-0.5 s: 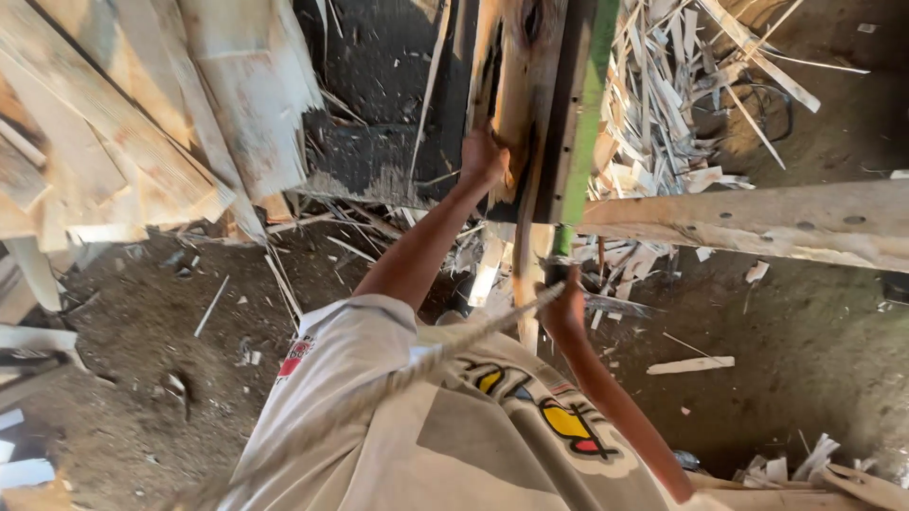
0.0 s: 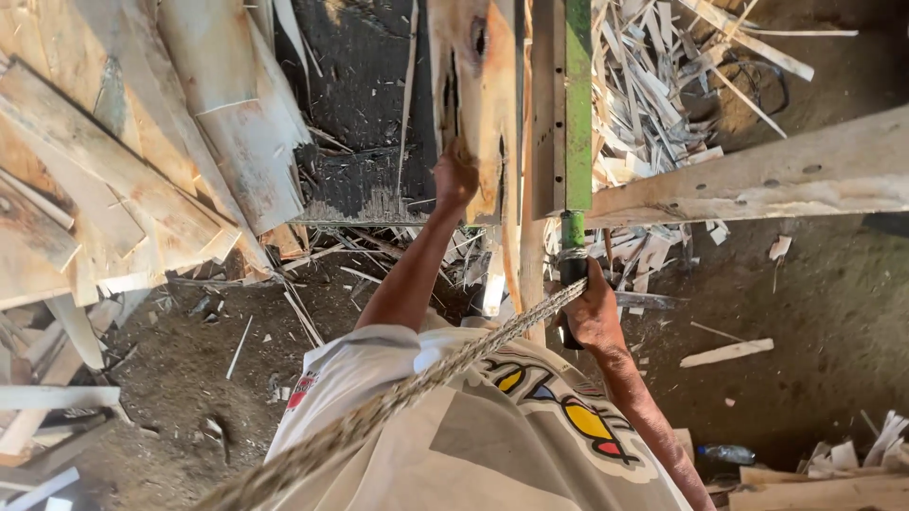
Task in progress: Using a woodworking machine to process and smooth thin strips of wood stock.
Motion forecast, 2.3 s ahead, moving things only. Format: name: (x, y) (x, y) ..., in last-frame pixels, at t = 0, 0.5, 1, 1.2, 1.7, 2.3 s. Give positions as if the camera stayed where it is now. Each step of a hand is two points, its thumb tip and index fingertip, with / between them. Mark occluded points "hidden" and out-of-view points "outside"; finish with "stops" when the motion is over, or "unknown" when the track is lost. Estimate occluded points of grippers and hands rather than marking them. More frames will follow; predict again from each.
wide knotted wood veneer sheet: (476, 85) (494, 63) (486, 33) (486, 31) (480, 36) (481, 27)
green cutter lever with black handle: (575, 114) (633, 108) stops
long narrow wood strip: (533, 234) (551, 234) (593, 155) (589, 151) (638, 128) (375, 46)
left hand: (473, 159)/(465, 138) (540, 181)/(511, 132) (524, 194)/(498, 137) (526, 192)/(497, 135) (524, 192)/(500, 134) (517, 164)/(508, 132)
right hand: (553, 285)/(565, 265) (568, 262)/(563, 243) (567, 254)/(568, 246) (560, 259)/(562, 247) (605, 246)/(617, 225) (633, 36)/outside

